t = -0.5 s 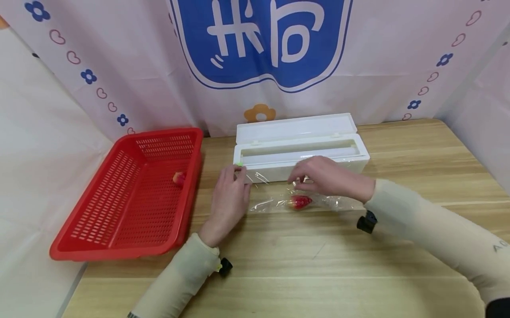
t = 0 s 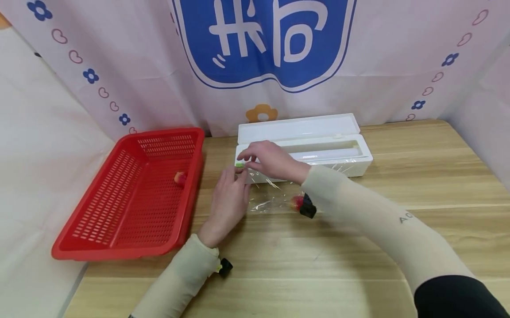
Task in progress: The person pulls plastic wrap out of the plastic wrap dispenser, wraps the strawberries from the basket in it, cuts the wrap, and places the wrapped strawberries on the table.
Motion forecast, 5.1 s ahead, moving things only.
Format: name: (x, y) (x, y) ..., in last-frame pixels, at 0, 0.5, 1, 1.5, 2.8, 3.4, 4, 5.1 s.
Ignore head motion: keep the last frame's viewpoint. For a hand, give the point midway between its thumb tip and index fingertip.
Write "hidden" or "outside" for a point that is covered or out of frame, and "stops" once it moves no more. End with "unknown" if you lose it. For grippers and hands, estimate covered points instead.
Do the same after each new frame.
red and yellow strawberry: (297, 203) (297, 203) (297, 203) (297, 203) (300, 206) (306, 221) (309, 228) (305, 222)
clear plastic wrap sheet: (283, 194) (283, 194) (283, 194) (283, 194) (300, 198) (309, 210) (313, 214) (302, 218)
green sliding cutter: (240, 165) (269, 163) (299, 160) (330, 158) (366, 154) stops
left hand: (241, 177) (238, 177) (239, 176) (238, 178) (239, 174) (276, 205) (300, 231) (295, 221)
right hand: (236, 164) (231, 166) (255, 164) (321, 160) (290, 207) (295, 222) (297, 222) (302, 220)

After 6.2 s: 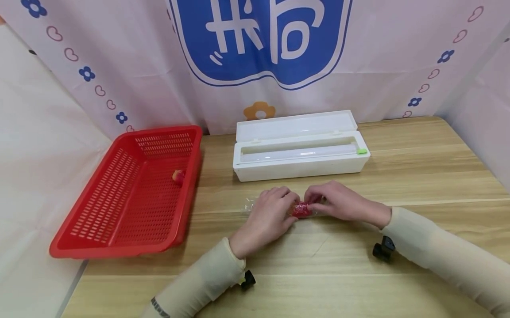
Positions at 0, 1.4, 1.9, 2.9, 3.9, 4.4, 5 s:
red and yellow strawberry: (300, 210) (300, 190) (299, 191) (293, 190) (285, 187) (285, 190) (286, 191)
clear plastic wrap sheet: (299, 210) (296, 189) (301, 192) (308, 200) (306, 203) stops
left hand: (290, 210) (277, 184) (279, 190) (279, 187) (275, 180) (277, 184) (282, 191)
right hand: (298, 206) (292, 194) (290, 194) (288, 194) (299, 173) (293, 181) (287, 189)

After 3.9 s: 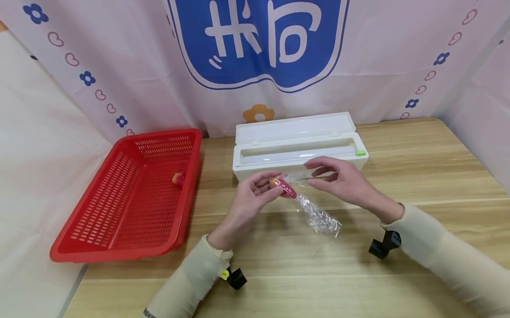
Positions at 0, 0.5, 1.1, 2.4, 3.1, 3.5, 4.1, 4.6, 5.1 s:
clear plastic wrap sheet: (305, 204) (304, 207) (306, 208) (305, 214) (303, 210) (301, 208) (297, 211) (303, 196) (301, 190)
left hand: (274, 182) (276, 185) (282, 192) (279, 188) (283, 190) (281, 188) (276, 184) (281, 191) (285, 191)
right hand: (298, 174) (292, 183) (286, 190) (282, 196) (285, 191) (287, 192) (289, 194) (290, 196) (289, 187)

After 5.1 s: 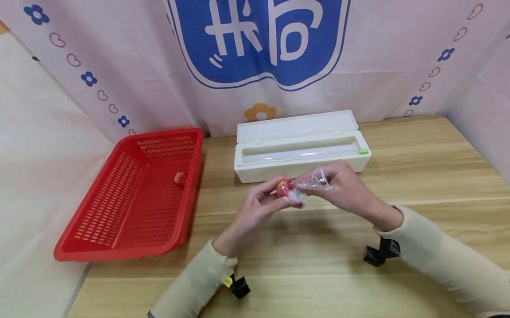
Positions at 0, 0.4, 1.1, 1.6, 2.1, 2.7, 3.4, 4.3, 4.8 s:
red and yellow strawberry: (288, 193) (289, 194) (285, 190) (285, 188) (282, 188) (290, 190) (289, 185) (292, 183) (295, 184)
clear plastic wrap sheet: (302, 189) (299, 193) (293, 191) (295, 191) (290, 190) (292, 191) (291, 186) (292, 183) (295, 184)
left hand: (286, 191) (288, 192) (282, 186) (282, 189) (285, 186) (285, 184) (285, 180) (287, 183) (286, 186)

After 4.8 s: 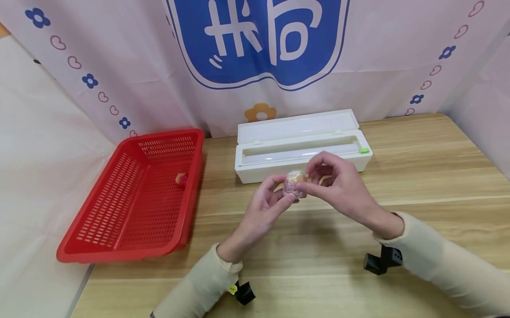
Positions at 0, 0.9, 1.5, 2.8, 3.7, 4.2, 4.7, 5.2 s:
red and yellow strawberry: (296, 184) (291, 187) (298, 192) (297, 189) (301, 191) (304, 194) (306, 194) (332, 187)
clear plastic wrap sheet: (296, 184) (290, 187) (296, 192) (294, 192) (298, 194) (300, 196) (303, 197) (326, 190)
left hand: (286, 187) (283, 184) (283, 184) (286, 191) (289, 194) (292, 198) (294, 199) (298, 192)
right hand: (293, 180) (287, 185) (289, 192) (291, 188) (296, 191) (296, 194) (300, 197) (323, 189)

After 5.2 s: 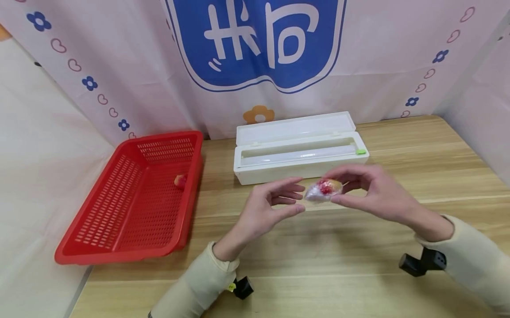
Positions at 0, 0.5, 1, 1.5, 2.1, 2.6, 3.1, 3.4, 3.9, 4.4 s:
red and yellow strawberry: (329, 186) (390, 162) (416, 165) (416, 165) (416, 166) (413, 169) (413, 169) hidden hidden hidden
clear plastic wrap sheet: (324, 190) (385, 164) (411, 165) (412, 166) (413, 167) (411, 169) (411, 169) hidden hidden hidden
left hand: (296, 193) (263, 173) (254, 175) (255, 176) (255, 176) (255, 175) (259, 160) (260, 156) (260, 155) (255, 157)
right hand: (321, 189) (382, 163) (408, 162) (409, 163) (413, 158) (403, 139) (346, 142) (333, 144) (330, 149) (329, 146)

